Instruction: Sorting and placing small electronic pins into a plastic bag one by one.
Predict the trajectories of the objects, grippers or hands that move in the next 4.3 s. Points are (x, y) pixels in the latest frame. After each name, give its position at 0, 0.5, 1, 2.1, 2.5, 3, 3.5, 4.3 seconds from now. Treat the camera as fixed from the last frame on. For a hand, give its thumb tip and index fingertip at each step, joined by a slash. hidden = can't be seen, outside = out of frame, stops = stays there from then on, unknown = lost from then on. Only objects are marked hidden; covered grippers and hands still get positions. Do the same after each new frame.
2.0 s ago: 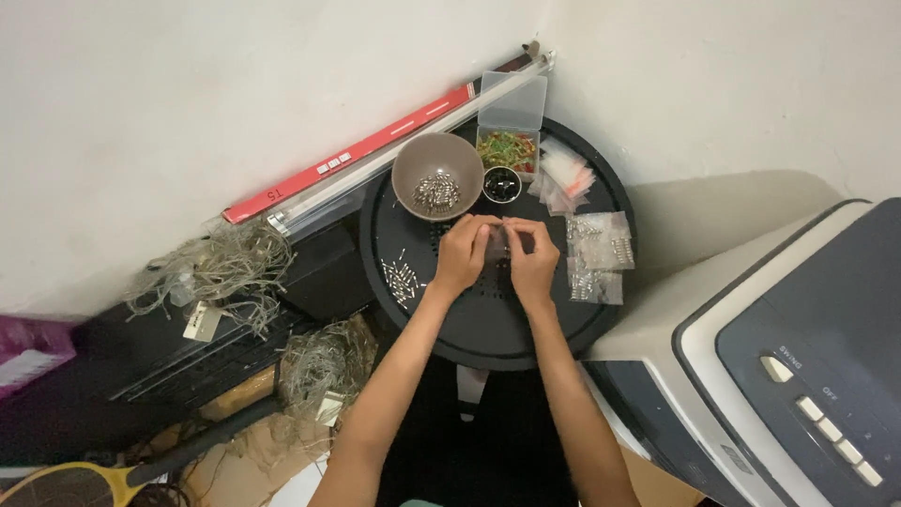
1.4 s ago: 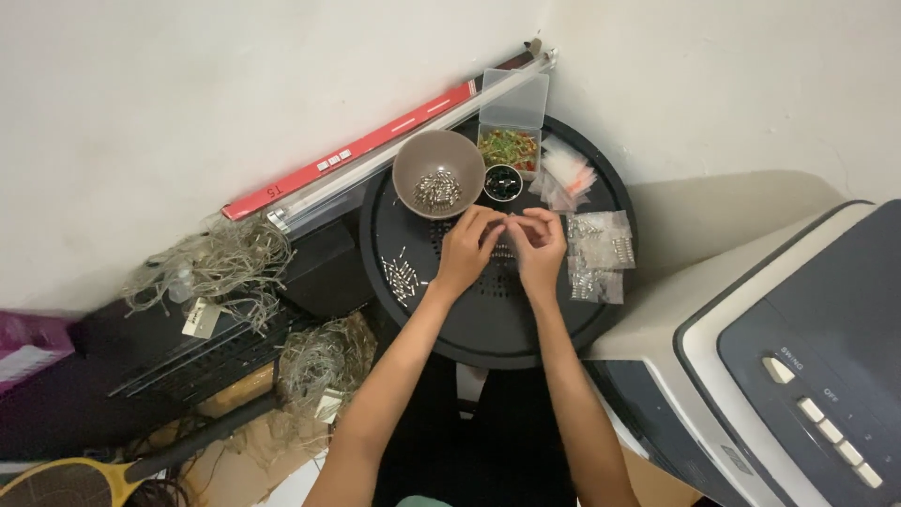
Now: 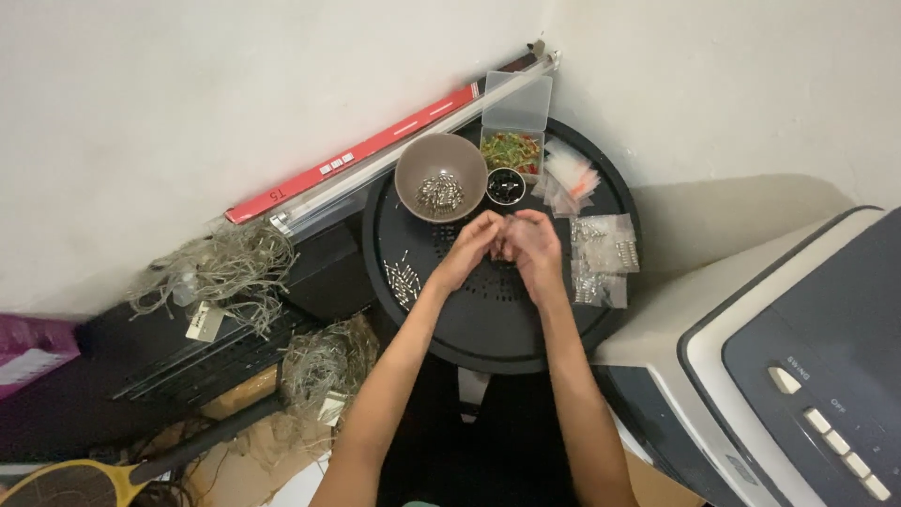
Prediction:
small clear zip bag: (512, 237) (498, 240) (479, 260) (483, 269) (491, 265) (490, 263) (477, 253) (473, 243)
left hand: (497, 221)/(503, 229) (478, 211)/(516, 216) (478, 231)/(510, 250) (501, 257)/(500, 261) (506, 252)/(501, 262) (507, 247)/(495, 271) (486, 232)/(509, 246) (477, 218)/(504, 235)
right hand: (511, 233)/(519, 213) (527, 235)/(530, 225) (507, 246)/(501, 238) (515, 252)/(494, 233) (535, 241)/(506, 226) (527, 238)/(494, 221) (543, 234)/(538, 227) (521, 262)/(521, 250)

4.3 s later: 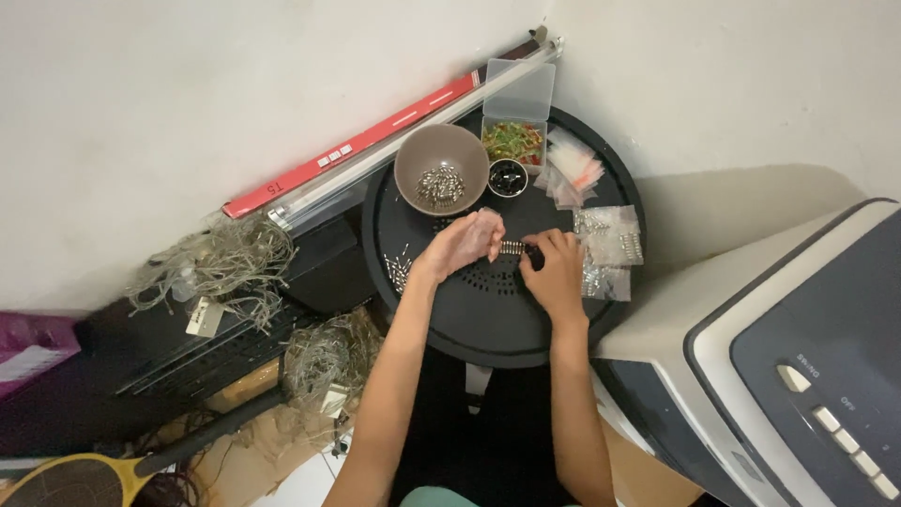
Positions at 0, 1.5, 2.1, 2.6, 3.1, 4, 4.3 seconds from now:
small clear zip bag: (476, 237) (479, 233) (482, 232) (490, 237) (484, 234) (487, 243) (492, 257)
left hand: (479, 211)/(507, 228) (480, 209)/(512, 220) (486, 212)/(514, 222) (495, 223)/(515, 230) (486, 216)/(514, 226) (493, 225)/(520, 235) (504, 244)/(520, 258)
right hand: (525, 255)/(524, 243) (516, 249)/(519, 239) (530, 238)/(535, 235) (527, 224)/(523, 216) (518, 253)/(515, 240) (536, 239)/(538, 237) (516, 246)/(524, 242)

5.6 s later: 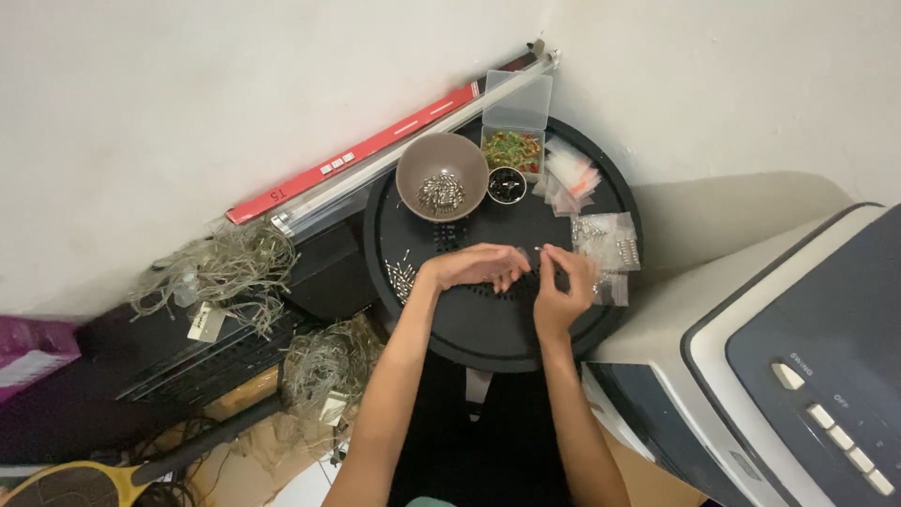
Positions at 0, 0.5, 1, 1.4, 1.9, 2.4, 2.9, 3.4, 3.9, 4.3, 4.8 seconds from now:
small clear zip bag: (500, 266) (486, 252) (473, 241) (469, 236) (466, 229) (467, 229) (480, 235) (493, 249) (422, 220) (438, 226) (460, 232)
small metal pin: hidden hidden hidden hidden (515, 256) (518, 249) (522, 239) hidden hidden hidden hidden
left hand: (506, 249)/(528, 267) (484, 228)/(518, 243) (457, 218)/(499, 228) (450, 214)/(489, 221) (444, 212)/(485, 213) (446, 210)/(486, 213) (476, 214)/(509, 226) (494, 231)/(521, 246) (399, 203)/(443, 203) (418, 207)/(461, 209) (460, 216)/(487, 217)
right hand: (543, 251)/(546, 251) (545, 248)/(538, 243) (522, 253)/(523, 247) (512, 257)/(516, 244) (513, 261)/(520, 254) (522, 255)/(523, 254) (528, 244)/(534, 241) (532, 240)/(539, 232) (477, 254)/(469, 246) (465, 256)/(462, 252) (525, 252)/(520, 244)

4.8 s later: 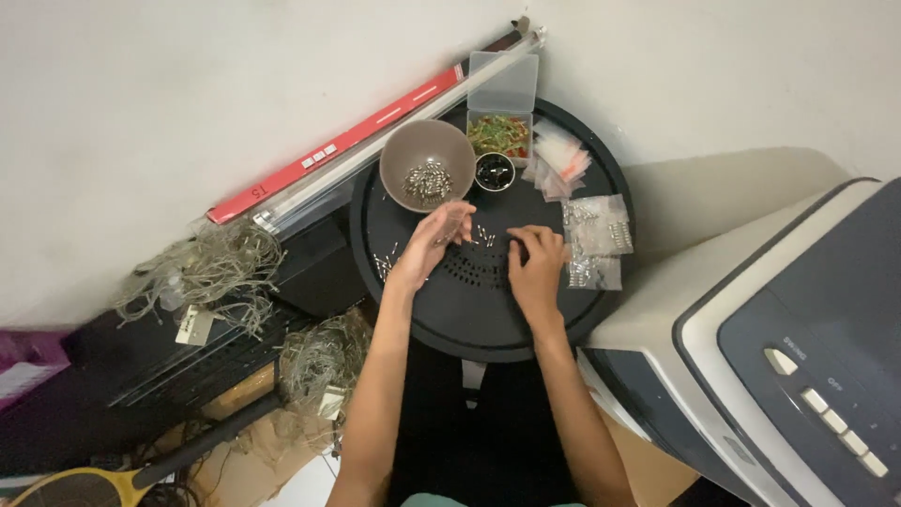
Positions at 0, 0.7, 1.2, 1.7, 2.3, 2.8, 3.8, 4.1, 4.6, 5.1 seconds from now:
small clear zip bag: (446, 227) (463, 229) (472, 258) (477, 262) (447, 230) (454, 237) (467, 244) (454, 234) stops
small metal pin: hidden (491, 243) (509, 235) (498, 248) hidden hidden hidden hidden hidden hidden
left hand: (445, 210)/(474, 209) (462, 209)/(487, 211) (478, 240)/(505, 249) (480, 245)/(503, 257) (431, 212)/(468, 211) (444, 217)/(478, 219) (451, 222)/(491, 232) (431, 211)/(476, 213) (426, 209)/(468, 206) (430, 210)/(471, 207)
right hand: (514, 243)/(509, 235) (492, 248)/(496, 238) (519, 235)/(519, 235) (503, 248)/(503, 244) (490, 249)/(496, 234) (494, 248)/(494, 244) (529, 239)/(534, 223) (489, 239)/(486, 233) (484, 242)/(481, 232) (479, 246)/(485, 239)

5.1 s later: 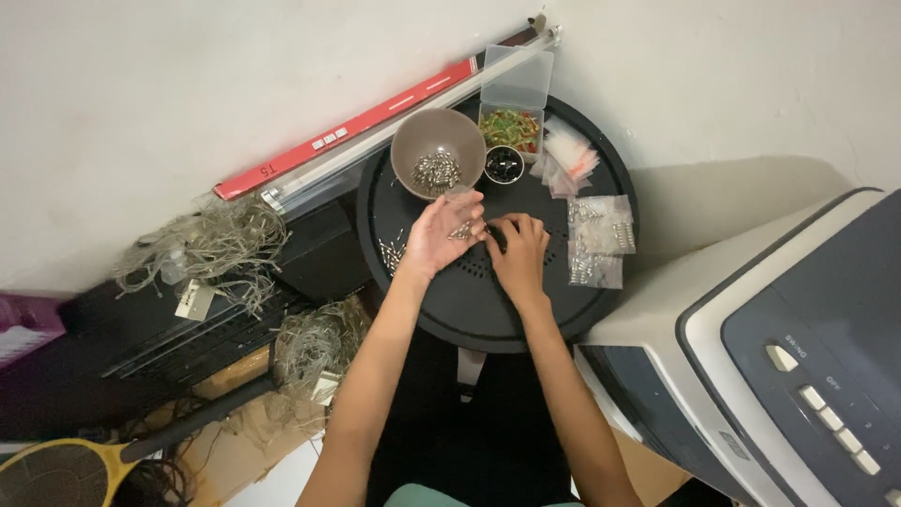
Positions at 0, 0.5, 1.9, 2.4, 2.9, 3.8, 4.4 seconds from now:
small clear zip bag: (460, 215) (468, 221) (448, 222) (461, 228) (475, 234) (479, 262) (468, 230)
small metal pin: (486, 230) (501, 218) hidden hidden hidden hidden hidden
small metal pin: hidden hidden (478, 237) (488, 225) (504, 207) hidden hidden
left hand: (440, 195)/(480, 196) (452, 195)/(489, 200) (427, 198)/(470, 202) (452, 204)/(487, 213) (472, 210)/(503, 223) (488, 244)/(515, 262) (460, 206)/(494, 212)
right hand: (486, 235)/(491, 228) (509, 225)/(508, 222) (478, 246)/(484, 234) (491, 229)/(494, 227) (510, 210)/(514, 205) (471, 222)/(464, 213) (475, 213)/(469, 206)

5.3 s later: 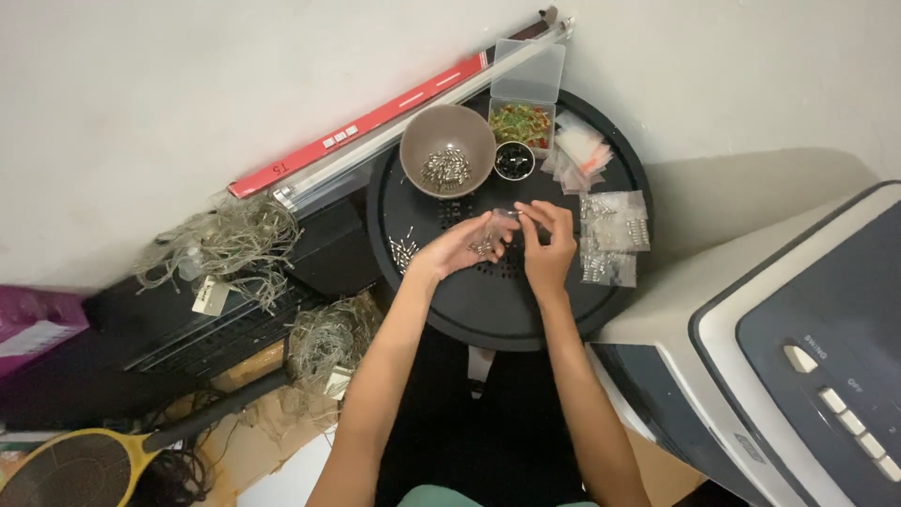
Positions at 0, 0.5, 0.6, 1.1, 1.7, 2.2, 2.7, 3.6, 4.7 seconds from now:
small clear zip bag: (493, 234) (492, 227) (489, 220) (498, 221) (502, 217) (506, 220) (502, 224) stops
left hand: (489, 210)/(515, 227) (489, 203)/(517, 216) (481, 197)/(513, 205) (501, 206)/(522, 200) (508, 216)/(508, 209) (505, 213)/(509, 210) (497, 206)/(502, 211) (505, 210)/(509, 217) (506, 214)/(509, 218)
right hand: (522, 213)/(532, 200) (528, 210)/(524, 196) (525, 212)/(525, 201) (512, 211)/(511, 215) (510, 209)/(508, 208) (507, 208)/(506, 208) (508, 209)/(509, 208) (512, 209)/(509, 211) (504, 217)/(507, 218)

